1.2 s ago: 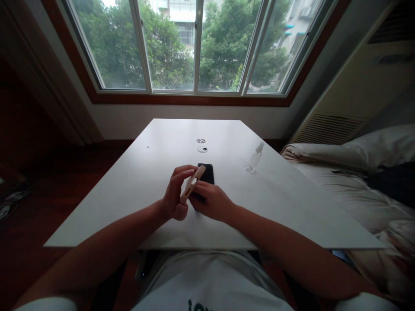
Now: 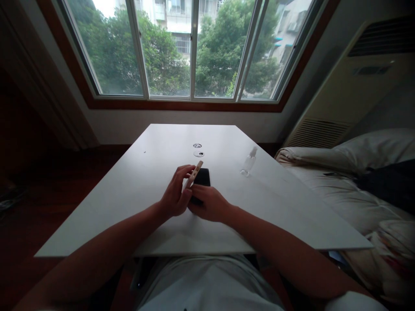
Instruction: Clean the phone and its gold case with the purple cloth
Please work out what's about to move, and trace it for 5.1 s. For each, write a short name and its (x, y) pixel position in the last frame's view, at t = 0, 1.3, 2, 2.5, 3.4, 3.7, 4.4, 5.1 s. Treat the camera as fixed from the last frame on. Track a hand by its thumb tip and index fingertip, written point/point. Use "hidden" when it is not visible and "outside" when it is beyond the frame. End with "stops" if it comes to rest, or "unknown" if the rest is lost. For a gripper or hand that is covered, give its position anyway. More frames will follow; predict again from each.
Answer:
gold phone case: (193, 177) (193, 175) (166, 181) stops
purple cloth: (196, 201) (210, 173) (208, 176) (206, 181) (201, 183) (204, 184) (201, 198) (199, 200)
left hand: (188, 192)/(193, 168) (198, 181)/(192, 164) (198, 184)/(196, 170) (192, 177)/(194, 169) (192, 175)/(195, 173) (196, 180)/(194, 175) (198, 173)/(199, 178) (195, 180)/(192, 186)
right hand: (191, 202)/(185, 200) (210, 175)/(203, 166) (213, 163)/(206, 162) (209, 168)/(206, 171) (202, 181)/(202, 181) (208, 175)/(207, 172) (210, 170)/(209, 171) (212, 186)/(206, 183)

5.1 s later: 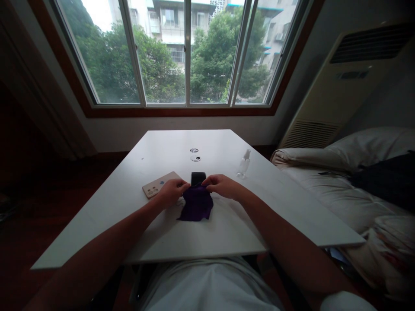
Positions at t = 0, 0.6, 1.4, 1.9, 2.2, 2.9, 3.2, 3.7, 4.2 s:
black smartphone: (198, 180) (198, 180) (198, 180) (198, 180) (198, 180) (198, 180) (198, 180) (198, 180) (194, 196)
purple cloth: (196, 203) (201, 213) (201, 201) (199, 185) (205, 221) (200, 184) (202, 194) (204, 186) (193, 189)
left hand: (191, 184)/(188, 190) (197, 192)/(194, 199) (194, 208)/(190, 212) (192, 178)/(188, 183) (192, 213)/(186, 217) (191, 191)/(187, 195) (195, 195)/(190, 201) (194, 187)/(196, 184) (187, 182)/(189, 178)
right hand: (208, 190)/(202, 187) (207, 206)/(199, 201) (217, 212)/(211, 212) (208, 182)/(204, 180) (217, 216)/(211, 215) (214, 197)/(208, 197) (215, 201)/(210, 200) (208, 178)/(205, 177) (187, 208)/(185, 190)

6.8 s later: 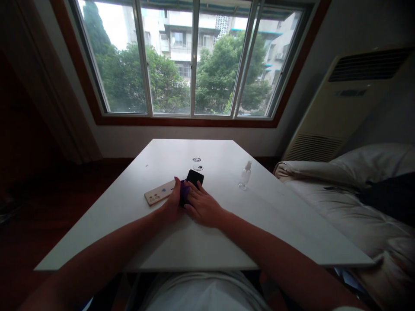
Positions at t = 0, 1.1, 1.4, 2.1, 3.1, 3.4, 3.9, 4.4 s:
black smartphone: (192, 187) (189, 192) (190, 195) (189, 197) (189, 202) (188, 204) (186, 198) (186, 201)
purple cloth: (185, 193) (182, 200) (189, 187) (187, 190) (191, 183) (190, 185) (186, 188) (185, 194)
right hand: (186, 207)/(182, 188) (188, 216)/(178, 204) (197, 197)/(188, 186) (196, 199)/(187, 188) (199, 192)/(191, 182) (190, 203)/(185, 186) (192, 199)/(186, 187) (186, 211)/(180, 194)

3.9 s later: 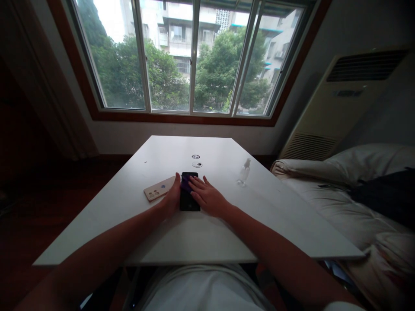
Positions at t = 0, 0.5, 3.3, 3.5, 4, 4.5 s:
right hand: (193, 194)/(187, 183) (187, 207)/(181, 190) (189, 204)/(184, 187) (194, 196)/(191, 180) (194, 195)/(191, 180) (191, 200)/(186, 185)

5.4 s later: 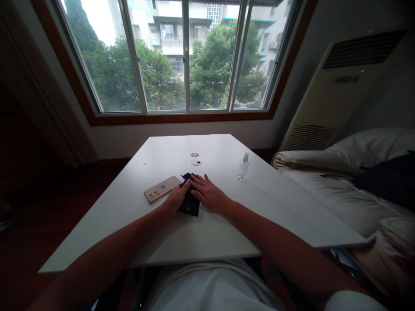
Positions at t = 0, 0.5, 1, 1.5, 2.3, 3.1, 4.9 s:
purple cloth: (188, 180) (190, 182) (196, 184) (196, 186) (194, 186) (192, 184) (200, 188)
left hand: (191, 179)/(194, 184) (193, 185)/(194, 186) (194, 185)/(195, 187) (196, 186)/(196, 187) (192, 182)/(195, 184) (187, 183)/(189, 185) (187, 183)/(189, 186)
right hand: (193, 193)/(187, 181) (196, 186)/(193, 176) (198, 186)/(196, 174) (191, 202)/(195, 174) (200, 180)/(203, 175) (196, 190)/(196, 187) (217, 171)/(217, 171)

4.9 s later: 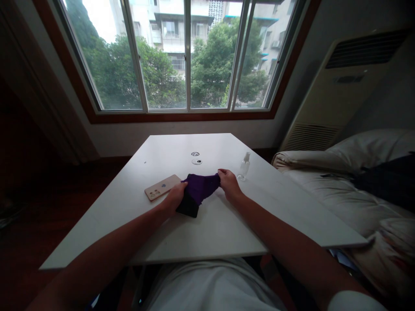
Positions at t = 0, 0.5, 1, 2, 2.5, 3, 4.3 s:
purple cloth: (201, 187) (202, 187) (195, 186) (196, 189) (199, 195) (199, 194) (207, 189)
right hand: (218, 171)/(218, 170) (215, 173)/(220, 168) (193, 205)/(188, 193) (201, 181)/(204, 184) (199, 184)/(202, 188) (200, 182)/(205, 183) (206, 183)/(205, 180)

